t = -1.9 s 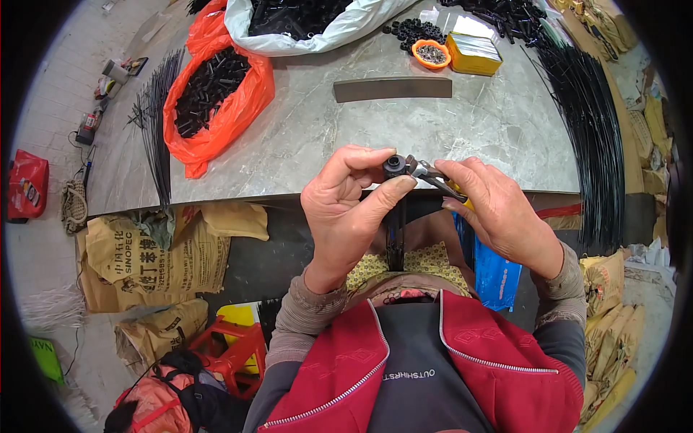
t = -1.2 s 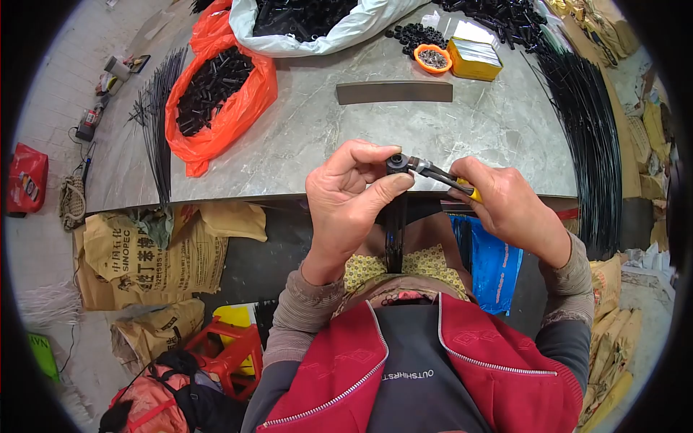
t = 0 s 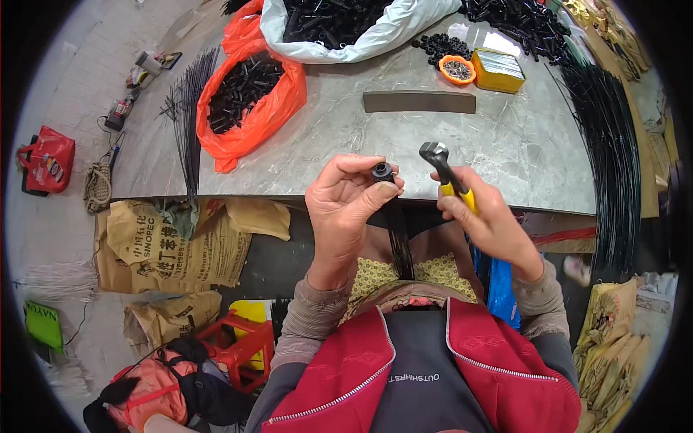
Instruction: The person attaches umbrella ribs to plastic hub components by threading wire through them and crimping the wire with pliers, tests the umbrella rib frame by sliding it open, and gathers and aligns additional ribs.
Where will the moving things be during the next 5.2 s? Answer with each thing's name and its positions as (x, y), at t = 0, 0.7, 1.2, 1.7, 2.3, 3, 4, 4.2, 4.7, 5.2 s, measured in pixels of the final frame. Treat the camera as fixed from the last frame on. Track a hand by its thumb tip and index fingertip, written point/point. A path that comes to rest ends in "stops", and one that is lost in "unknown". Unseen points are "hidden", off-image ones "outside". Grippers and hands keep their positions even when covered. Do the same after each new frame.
yellow-handled pliers: (449, 182) (415, 196) (410, 192) (411, 189) (415, 184) (476, 102) (476, 120) stops
black umbrella rib frame with hubs: (396, 229) (391, 228) (390, 225) (391, 223) (392, 220) (398, 209) (393, 204) (395, 210) (401, 220) (406, 224)
small metal crimp piece: hidden hidden hidden hidden hidden hidden hidden hidden (475, 55) (480, 93)
left hand: (390, 186)/(376, 161) (387, 188)/(371, 164) (389, 189)/(372, 164) (390, 183)/(372, 160) (396, 183)/(381, 159) (392, 174)/(380, 150) (387, 172)/(374, 148) (387, 176)/(374, 151) (393, 181)/(382, 156) (396, 183)/(384, 158)
right hand: (445, 202)/(441, 181) (422, 215)/(420, 171) (421, 213)/(421, 169) (421, 210)/(422, 167) (424, 207)/(430, 175) (477, 124)/(491, 109) (462, 69)/(462, 69) (459, 64)/(465, 64) (485, 56)/(476, 55) (487, 92)/(473, 87)

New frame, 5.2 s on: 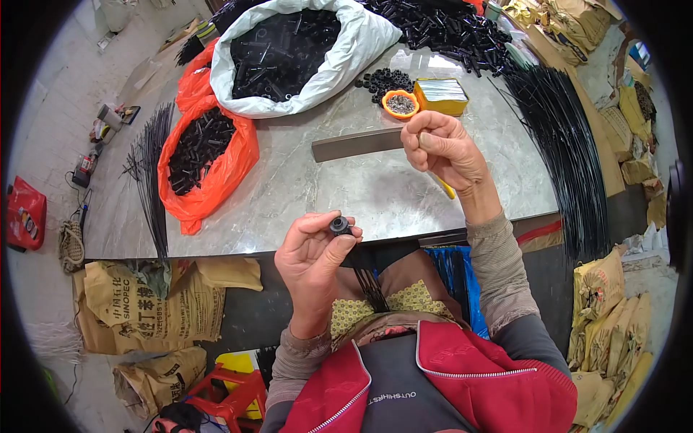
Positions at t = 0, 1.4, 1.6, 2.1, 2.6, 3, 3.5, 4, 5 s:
black umbrella rib frame with hubs: (363, 273) (349, 270) stops
small metal crimp piece: (418, 134) (344, 224) (343, 223) (342, 221) (340, 222) (340, 222) (340, 223) (339, 223) hidden
right hand: (425, 133)/(412, 129) (357, 226)/(356, 217) (354, 226)/(354, 215) (351, 228)/(358, 217) (349, 224)/(353, 214) (348, 226)/(352, 216) (348, 226)/(352, 215) (348, 226)/(354, 217) (341, 228)/(340, 208)

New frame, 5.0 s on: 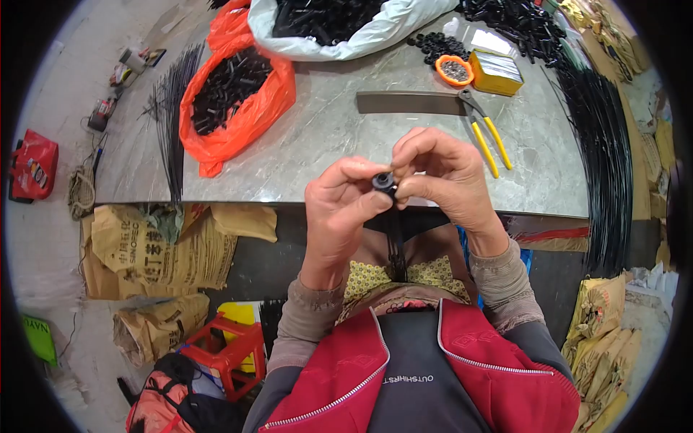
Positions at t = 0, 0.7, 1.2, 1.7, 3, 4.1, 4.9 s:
yellow-handled pliers: (482, 129) (479, 124) (515, 163) (455, 212) (444, 215) (438, 197) (433, 198)
black umbrella rib frame with hubs: (394, 233) (405, 239) (394, 240) (377, 247) (376, 246) (367, 238) (373, 234)
left hand: (387, 198)/(383, 170) (382, 192)/(375, 165) (372, 194)/(367, 168) (372, 201)/(366, 175) (384, 202)/(373, 176) (366, 186)/(359, 161) (365, 185)/(359, 164)
right hand: (395, 187)/(398, 163) (471, 145)/(496, 125) (517, 179)/(490, 168) (457, 245)/(449, 223) (450, 250)/(441, 217) (444, 224)/(443, 206) (429, 224)/(447, 222)

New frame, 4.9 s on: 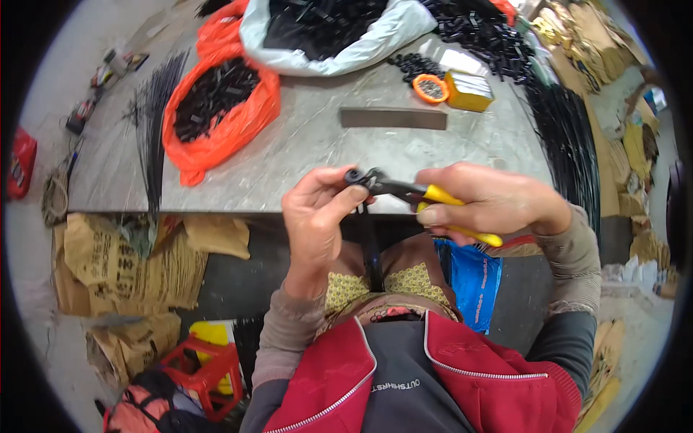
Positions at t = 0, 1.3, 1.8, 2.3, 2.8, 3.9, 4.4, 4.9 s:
yellow-handled pliers: (424, 197) (454, 142) stops
black umbrella rib frame with hubs: (368, 234) (344, 259) (424, 266) (542, 242) (498, 245) (527, 205) (545, 218) (544, 222)
left hand: (360, 188)/(355, 169) (314, 251)/(327, 251) (392, 273)/(400, 248) (432, 280)/(435, 276) (444, 254)/(448, 239) (506, 234)/(507, 218) (521, 256)/(521, 246) (503, 212)/(512, 218)
right hand: (424, 218)/(438, 218) (387, 319)/(377, 306) (450, 261)/(426, 255) (513, 244)/(502, 242) (469, 258)/(468, 251) (583, 170)/(599, 152) (602, 161)/(592, 172) (599, 173)/(586, 165)

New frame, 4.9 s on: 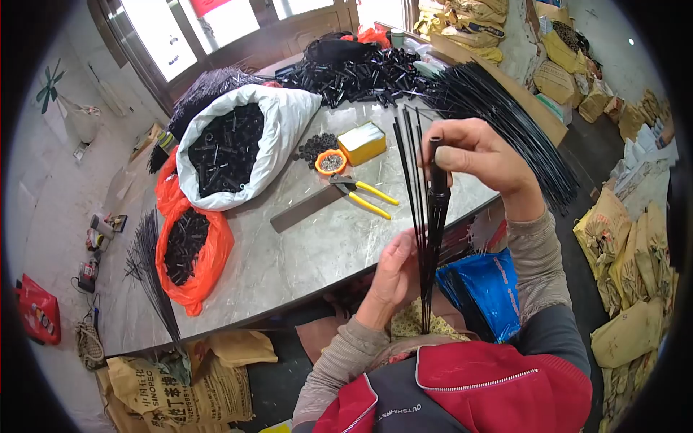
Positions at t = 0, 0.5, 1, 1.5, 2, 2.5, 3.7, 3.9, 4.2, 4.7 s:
black umbrella rib frame with hubs: (431, 222) (426, 242) (429, 254) (444, 249) (515, 246) (501, 292) hidden hidden hidden hidden
left hand: (404, 234)/(425, 231) (356, 235)/(391, 221) (349, 240)/(392, 222) (392, 234)/(423, 223) (467, 286)/(460, 282) (478, 294)/(483, 282) (508, 350)/(539, 347) (500, 374)/(522, 377) (503, 374)/(529, 380) (454, 322)/(477, 324)
right hand: (426, 150)/(418, 153) (431, 155)/(427, 156) (446, 148)/(434, 149) (470, 145)/(456, 148) (560, 184)/(568, 163) (510, 299)/(514, 306) (473, 248)/(473, 236) (478, 220)/(478, 213) (495, 161)/(497, 153) (495, 129)/(510, 118)

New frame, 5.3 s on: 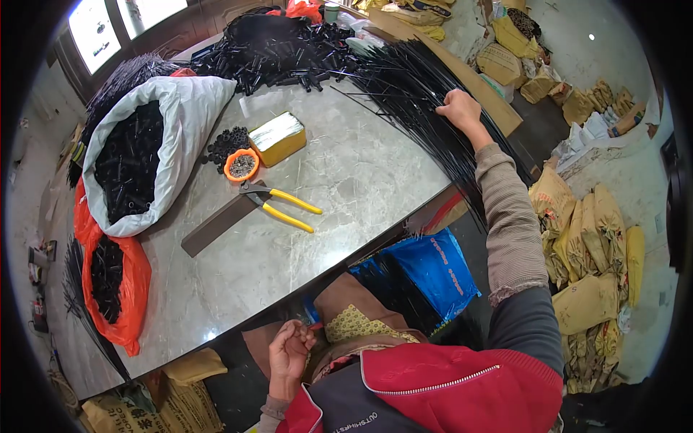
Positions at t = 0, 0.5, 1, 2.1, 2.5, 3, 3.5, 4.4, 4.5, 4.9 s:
bunch of loose black umbrella ribs: (442, 110) (433, 97) (386, 34) (214, 114) (200, 144) (172, 180) (171, 209) (170, 264) stops
left hand: (289, 327)/(297, 325) (286, 326)/(292, 324) (287, 331)/(293, 329) (256, 257)/(233, 236) (242, 264)/(234, 251) (238, 344)/(219, 327) (235, 314)/(235, 291) (212, 328)/(222, 313) (211, 329)/(221, 317) (207, 327)/(214, 324)
right hand: (440, 112)/(448, 106) (431, 95)/(442, 103) (386, 43)/(392, 52) (191, 194)/(181, 194) (186, 198)/(186, 200) (166, 218)/(180, 219) (184, 253)/(187, 267) (187, 263)/(183, 260) (185, 265)/(183, 259) (187, 262)/(195, 268)

